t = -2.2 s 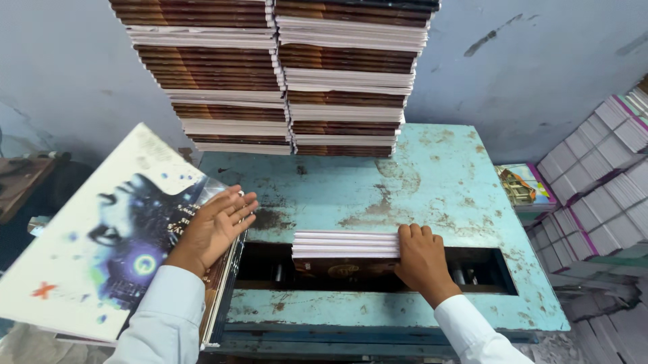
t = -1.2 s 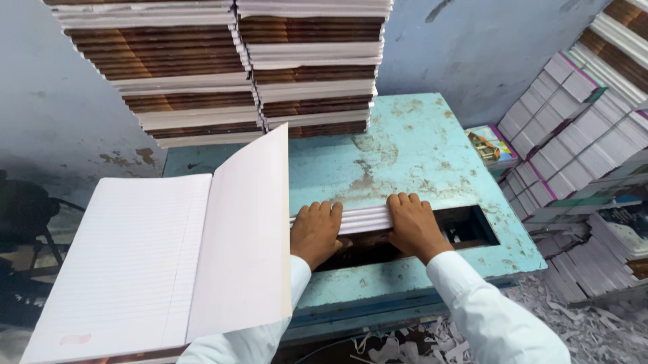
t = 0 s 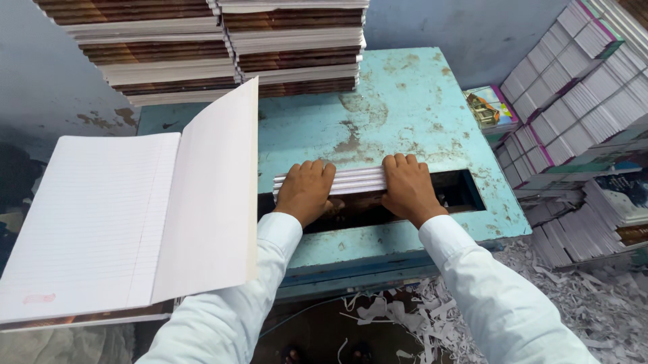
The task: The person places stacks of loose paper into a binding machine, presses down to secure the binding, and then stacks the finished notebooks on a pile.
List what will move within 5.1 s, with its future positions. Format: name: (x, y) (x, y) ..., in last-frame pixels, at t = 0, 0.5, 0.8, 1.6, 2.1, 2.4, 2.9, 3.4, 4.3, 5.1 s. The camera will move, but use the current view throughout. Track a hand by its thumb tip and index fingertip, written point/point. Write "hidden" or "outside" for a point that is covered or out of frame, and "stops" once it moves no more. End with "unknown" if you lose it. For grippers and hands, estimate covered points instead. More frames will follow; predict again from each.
left hand: (339, 206)/(330, 168) (340, 205)/(329, 169) (339, 207)/(327, 169) (337, 208)/(326, 174) (336, 207)/(324, 174) (335, 206)/(323, 175) (335, 208)/(322, 179) stops
right hand: (390, 191)/(389, 167) (399, 190)/(404, 161) (423, 262)/(424, 259) (370, 304)/(366, 302) (367, 299)/(361, 298) (365, 298)/(358, 296) (365, 296)/(357, 293) (375, 312)/(371, 309) (374, 215)/(383, 197) (369, 205)/(377, 175)

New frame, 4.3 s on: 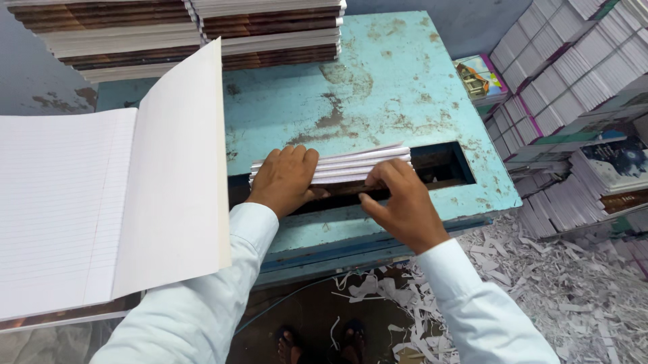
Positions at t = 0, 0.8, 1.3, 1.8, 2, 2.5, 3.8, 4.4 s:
left hand: (326, 196)/(309, 164) (327, 197)/(311, 162) (307, 201)/(290, 167) stops
right hand: (364, 198)/(372, 179) (357, 188)/(365, 155) stops

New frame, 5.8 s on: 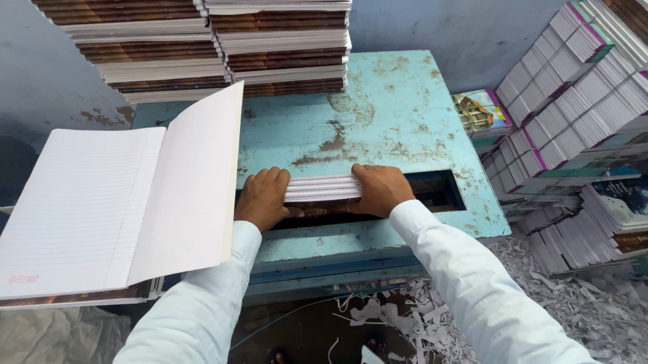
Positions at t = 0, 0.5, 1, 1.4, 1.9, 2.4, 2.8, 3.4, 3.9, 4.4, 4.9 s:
notebook with blue and white space cover: (111, 208) (111, 208) (111, 208) (111, 208) (111, 208) (111, 208) (111, 208) (111, 208) (111, 208) (111, 208) (76, 211)
left hand: (302, 217)/(284, 187) (302, 218)/(285, 188) (302, 217)/(284, 188) (302, 217)/(284, 188) (301, 216)/(285, 187) (302, 217)/(286, 188) (301, 216)/(286, 188) (301, 217)/(285, 189) (301, 216)/(287, 187) (301, 219)/(286, 172) (228, 183)/(201, 139)
right hand: (349, 207)/(361, 179) (349, 207)/(360, 180) (350, 208)/(361, 180) (350, 207)/(361, 179) (349, 208)/(361, 179) (349, 208)/(360, 179) (348, 208)/(360, 180) (342, 210)/(344, 180) (334, 214)/(339, 182) (341, 204)/(325, 173) (336, 213)/(328, 183)

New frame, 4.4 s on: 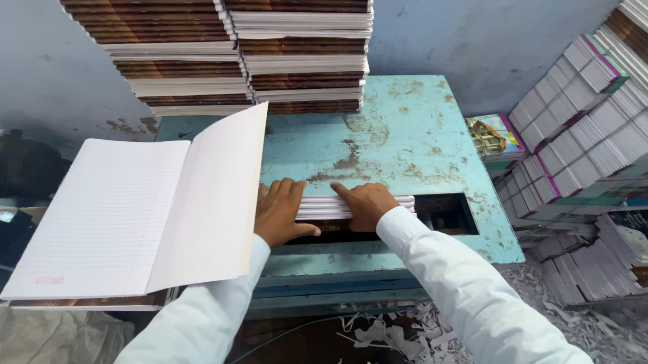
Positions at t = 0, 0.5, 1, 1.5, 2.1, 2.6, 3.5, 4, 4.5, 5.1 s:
bundle of brown noteX notebooks: (340, 214) (345, 218) (343, 214) (321, 182) (227, 164) (146, 212) (116, 225) (106, 227) (116, 219) (92, 157)
notebook with blue and white space cover: (132, 216) (107, 221) (81, 214) (137, 219) (137, 219) hidden hidden hidden hidden hidden
left hand: (317, 235)/(303, 188) (249, 198)/(226, 155) (134, 181)/(129, 165) (118, 212)/(54, 211) (116, 224)/(72, 205) (24, 204)/(76, 215) (75, 224)/(91, 227) (60, 226)/(83, 230) (101, 219)/(78, 166) (241, 119)/(234, 97)
right hand: (356, 221)/(341, 190) (350, 231)/(343, 200) (349, 226)/(336, 195) (335, 193)/(338, 153) (253, 159)/(258, 149) (162, 196)/(168, 196) (134, 204)/(184, 234) (128, 216)/(177, 219) (147, 228)/(165, 218) (282, 167)/(287, 177)

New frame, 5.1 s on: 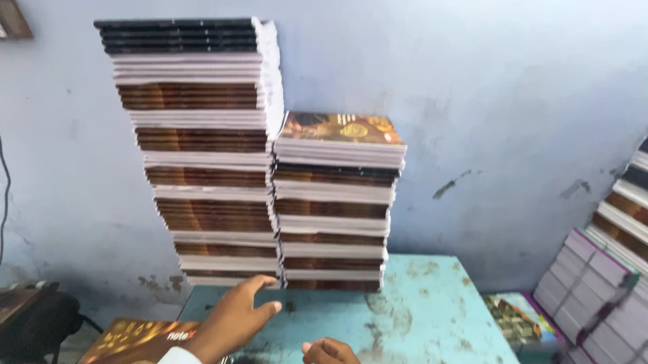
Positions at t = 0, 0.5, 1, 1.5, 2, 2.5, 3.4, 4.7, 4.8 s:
bundle of brown noteX notebooks: (341, 138) (341, 138) (347, 137) (347, 135) (347, 136) (358, 144) (371, 186) outside outside
left hand: (278, 304)/(274, 278) (318, 190)/(305, 179) (321, 173)/(327, 136) (315, 155)/(327, 135) (331, 157)/(337, 149) (343, 155)/(350, 139) (354, 197)/(365, 184) outside outside
right hand: (305, 346)/(309, 356) (374, 220)/(364, 228) (365, 181)/(371, 171) (370, 172)/(369, 137) (380, 170)/(372, 138) (394, 177)/(385, 148) (430, 207)/(421, 191) outside outside

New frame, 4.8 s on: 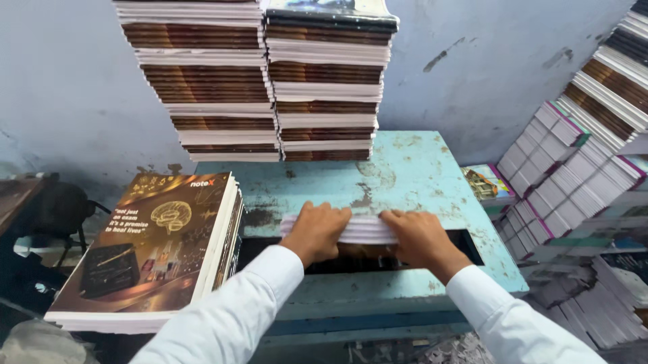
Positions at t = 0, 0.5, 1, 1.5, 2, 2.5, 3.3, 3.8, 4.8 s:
bundle of brown noteX notebooks: (359, 236) (356, 248) (354, 252) (349, 250) stops
left hand: (329, 239)/(341, 222) (329, 249)/(340, 233) (326, 254)/(335, 238) (323, 254)/(332, 238) (329, 265)/(335, 232) (319, 269)/(301, 232) (338, 265)/(330, 238) stops
right hand: (391, 248)/(384, 220) (393, 260)/(387, 232) (389, 263)/(378, 235) (379, 255)/(368, 232) (375, 263)/(364, 229) (380, 239)/(387, 222) (381, 239)/(386, 229) (415, 264)/(419, 268) (387, 363)/(373, 362)

